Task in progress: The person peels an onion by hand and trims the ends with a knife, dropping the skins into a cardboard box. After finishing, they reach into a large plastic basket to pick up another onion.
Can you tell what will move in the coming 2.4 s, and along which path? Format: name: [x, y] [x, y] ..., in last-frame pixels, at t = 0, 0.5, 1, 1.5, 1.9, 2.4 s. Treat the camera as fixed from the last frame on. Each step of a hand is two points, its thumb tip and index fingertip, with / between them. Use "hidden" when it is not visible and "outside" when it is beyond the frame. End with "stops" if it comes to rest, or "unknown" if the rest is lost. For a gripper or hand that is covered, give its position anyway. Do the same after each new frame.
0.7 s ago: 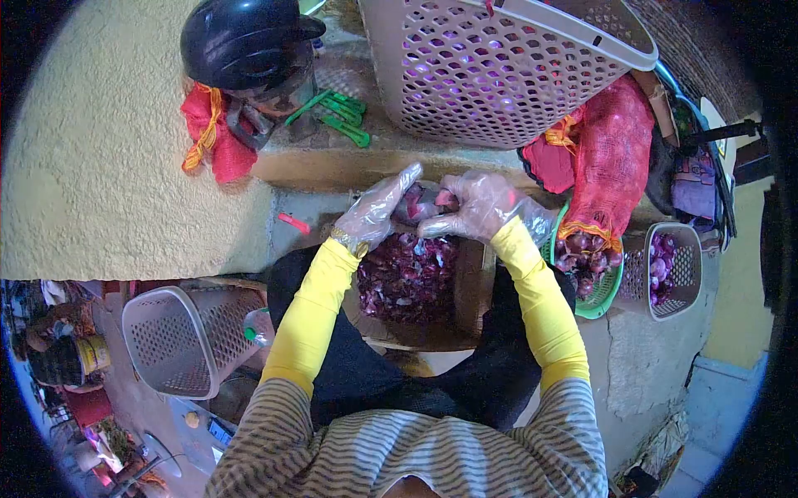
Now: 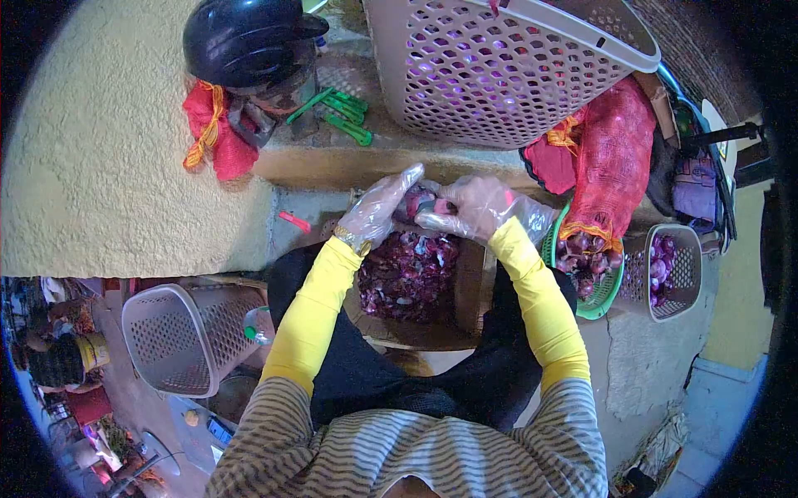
red onion: [418, 203] [405, 189] [412, 194] [416, 196] [416, 200] [406, 184]
small knife with pink handle: [443, 205] [433, 231] [443, 198] [443, 200] [440, 208] [431, 227]
left hand: [415, 167]/[434, 186] [395, 174]/[401, 156] [412, 200]/[414, 167] [405, 168]/[425, 173] [409, 174]/[430, 178] [389, 165]/[400, 164]
right hand: [423, 225]/[448, 214] [417, 253]/[440, 233] [420, 226]/[448, 201] [418, 223]/[450, 206] [420, 224]/[448, 212] [416, 249]/[437, 227]

